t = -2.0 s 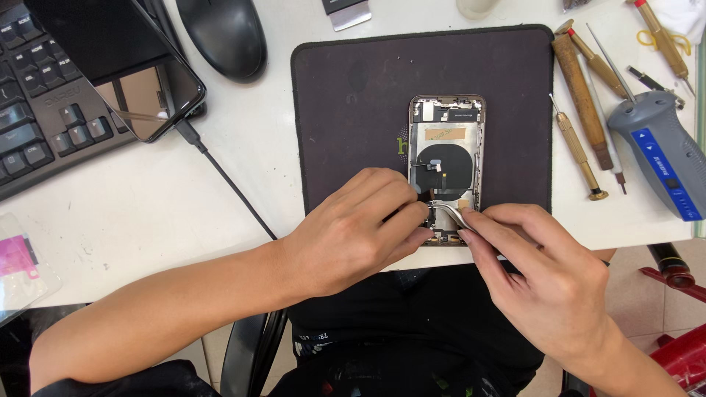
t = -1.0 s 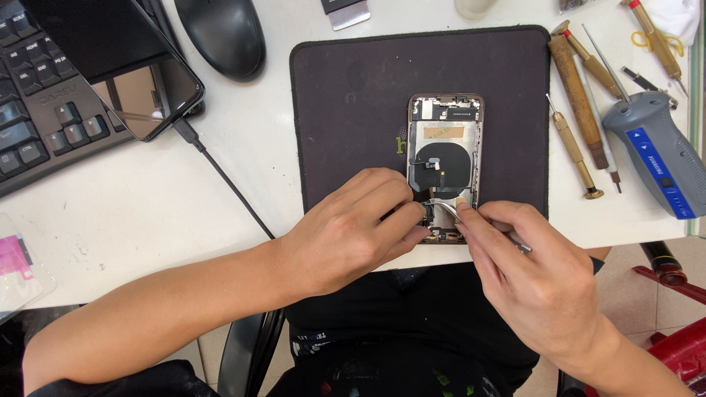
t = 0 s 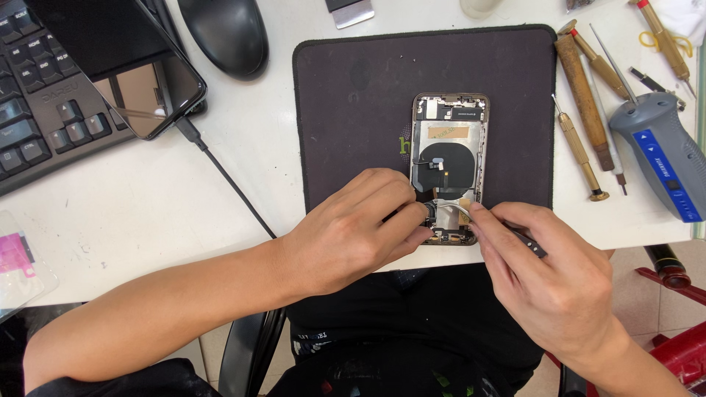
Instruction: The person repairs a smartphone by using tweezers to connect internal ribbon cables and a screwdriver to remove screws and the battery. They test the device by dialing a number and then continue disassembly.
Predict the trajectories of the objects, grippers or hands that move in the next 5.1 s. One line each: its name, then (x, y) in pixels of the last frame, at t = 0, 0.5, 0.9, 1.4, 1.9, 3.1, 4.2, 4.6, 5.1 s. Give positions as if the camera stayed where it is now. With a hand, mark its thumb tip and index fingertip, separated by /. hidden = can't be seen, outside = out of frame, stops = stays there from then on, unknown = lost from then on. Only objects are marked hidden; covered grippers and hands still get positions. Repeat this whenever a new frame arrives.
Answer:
left hand: (428, 242)/(420, 221) (428, 242)/(420, 221) (428, 241)/(422, 220) (421, 236)/(414, 179) (424, 238)/(418, 169) stops

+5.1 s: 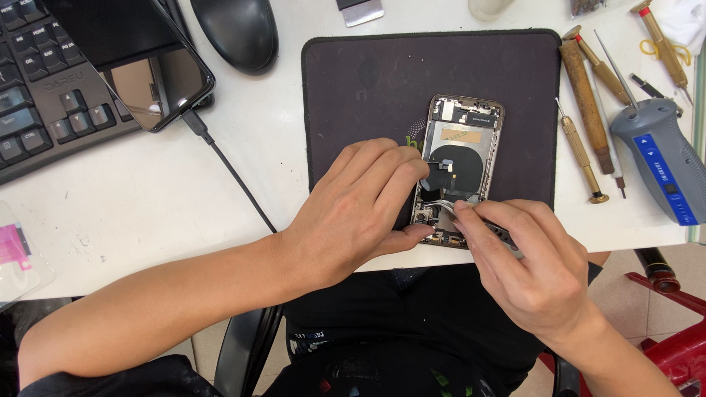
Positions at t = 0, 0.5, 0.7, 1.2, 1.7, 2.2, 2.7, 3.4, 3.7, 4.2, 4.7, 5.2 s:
opened phone chassis: (456, 172) (463, 179) (464, 179) (463, 179) (464, 179) (464, 178) (463, 180) (457, 197) (460, 195) (463, 193) (458, 191) (450, 188)
curved metal tweezers: (488, 226) (492, 225) (495, 225) (488, 222) (487, 225) (492, 220) (495, 220) (456, 241) (451, 232) (459, 243) (524, 195) (480, 168)
left hand: (424, 233)/(422, 170) (420, 233)/(430, 174) (421, 234)/(430, 176) (421, 233)/(430, 174) (420, 233)/(429, 174) (421, 233)/(431, 175) (421, 233)/(429, 174) (399, 202)/(397, 183) (402, 203)/(395, 185) (412, 205)/(408, 183) (436, 253)/(427, 138) (399, 234)/(410, 132)
right hand: (467, 223)/(461, 201) (466, 225)/(467, 205) (468, 227)/(467, 206) (461, 223)/(461, 202) (463, 226)/(458, 201) (468, 219)/(462, 197) (468, 221)/(465, 199) (433, 233)/(440, 214) (425, 224)/(432, 202) (434, 222)/(445, 209) (514, 195)/(507, 171) (467, 167)/(446, 153)

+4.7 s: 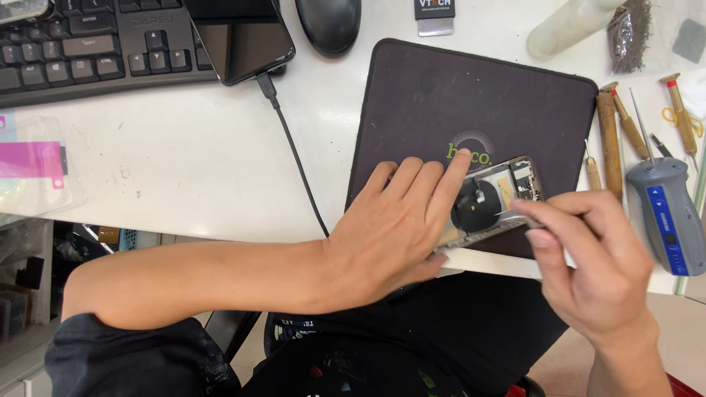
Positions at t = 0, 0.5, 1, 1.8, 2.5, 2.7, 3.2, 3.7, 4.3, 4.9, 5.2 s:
opened phone chassis: (477, 206) (470, 202) (469, 202) (471, 204) (469, 206) (468, 205) (464, 202) (462, 201) (465, 205) stops
curved metal tweezers: (534, 223) (503, 188) (501, 189) (505, 174) (526, 171) (525, 176) (511, 171) (510, 170) (506, 171) (480, 192) (491, 189)
left hand: (441, 263)/(459, 151) (410, 238)/(445, 142) (412, 248)/(446, 147) (423, 244)/(442, 175) (432, 194)/(437, 180) (432, 199)/(424, 186) (402, 175)/(421, 165) (405, 165)/(413, 160) (403, 179)/(414, 167) (416, 171)/(420, 162) (416, 170)/(419, 165)
right hand: (525, 221)/(523, 198) (489, 186)/(474, 169) (509, 199)/(477, 174) (487, 181)/(482, 170) (511, 173)/(503, 157) (509, 180)/(506, 162) (492, 174)/(495, 155) (493, 171)/(498, 153) (490, 172)/(492, 156) (447, 186)/(450, 168) (460, 181)/(465, 166)

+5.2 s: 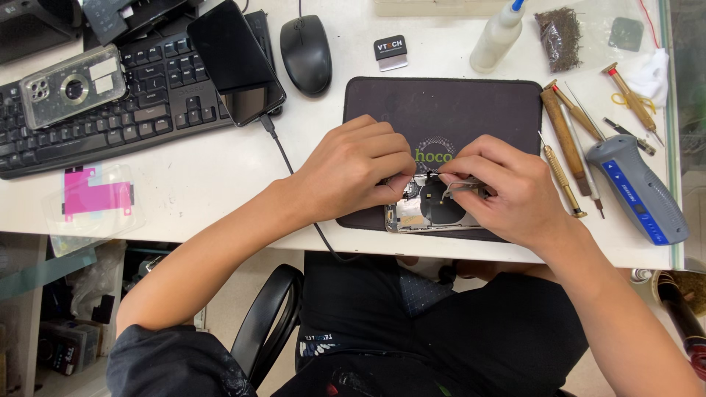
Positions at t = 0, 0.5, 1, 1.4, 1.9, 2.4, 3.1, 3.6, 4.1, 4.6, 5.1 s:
opened phone chassis: (446, 202) (448, 200) (448, 200) (448, 200) (446, 197) (449, 200) (423, 274) (193, 157) (172, 113) (184, 110) (162, 126)
curved metal tweezers: (474, 187) (475, 172) (488, 154) (490, 151) (465, 168) (467, 179) (457, 263) (551, 162) (523, 145) (503, 138) (509, 140)
small black flex cable: (420, 175) (405, 165) (332, 154) (337, 146) (331, 156) stops
left hand: (403, 177)/(403, 172) (394, 165)/(391, 159) (327, 143)/(323, 144) (337, 144)/(335, 138) (317, 203)/(315, 188) (324, 231)/(324, 223) (394, 251)/(408, 234) (153, 138)/(185, 136) (132, 90)/(129, 94) (186, 108)/(146, 121) (252, 185)/(221, 163)
right hand: (447, 184)/(446, 169) (452, 171)/(452, 157) (474, 145)/(470, 132) (476, 143)/(473, 133) (451, 225)/(442, 150) (449, 222)/(450, 163) (427, 283)/(441, 219) (514, 167)/(539, 139) (506, 153)/(522, 135) (509, 143)/(506, 132) (515, 145)/(514, 128)

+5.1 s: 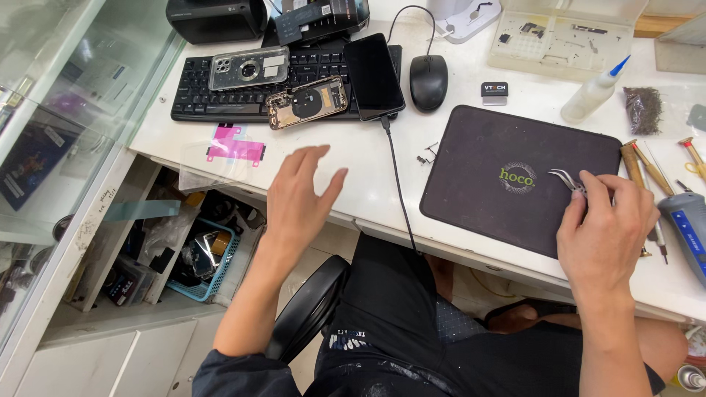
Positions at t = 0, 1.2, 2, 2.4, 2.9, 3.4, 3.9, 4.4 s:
black smartphone: (374, 76) (368, 67) (483, 219) (512, 231) (511, 221) (514, 223) (514, 230) (510, 232)
black charging cable: (399, 185) (399, 185) (473, 317) (474, 333) (473, 316) (472, 316) (469, 316) (463, 319)
left hand: (343, 170)/(326, 146) (332, 251)/(328, 230) (450, 188)/(502, 193) (477, 178)/(544, 200) (480, 170)/(546, 199) (484, 170)/(554, 203) (487, 177)/(555, 214) (483, 184)/(541, 207)
right hand: (580, 198)/(582, 183) (345, 105)/(400, 47) (456, 261)/(534, 179) (494, 291)/(566, 210) (532, 279)/(530, 256) (492, 303)/(479, 277) (545, 273)/(548, 250) (533, 244)/(526, 211)

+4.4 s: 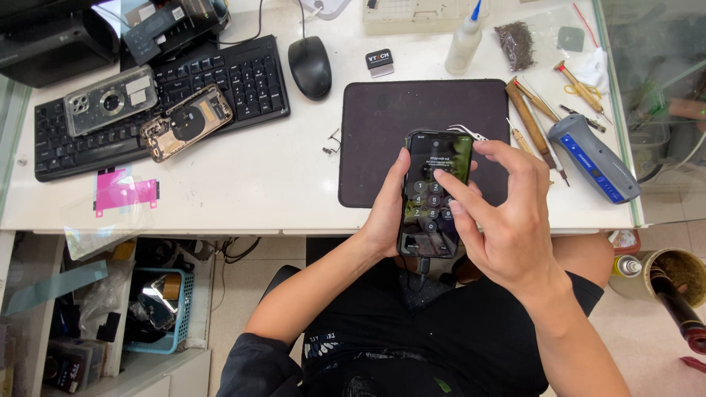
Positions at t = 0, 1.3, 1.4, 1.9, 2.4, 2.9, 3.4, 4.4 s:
black smartphone: (435, 194) (435, 199) (436, 201) (435, 204) (437, 200) (433, 192) (433, 189) (275, 111)
black charging cable: (416, 290) (412, 293) (412, 295) (411, 296) (413, 294) (415, 287) (419, 284) (320, 220)
left hand: (403, 152)/(461, 158) (402, 147)/(477, 175) (403, 151)/(477, 179) (401, 159)/(463, 167) (402, 159)/(465, 168) (395, 150)/(461, 157) (397, 144)/(469, 161) (219, 59)/(301, 65)
right hand: (457, 198)/(441, 170) (502, 185)/(492, 153) (501, 187)/(491, 157) (439, 206)/(439, 161) (434, 225)/(444, 165) (409, 282)/(411, 217) (448, 241)/(455, 190) (446, 212)/(451, 161)

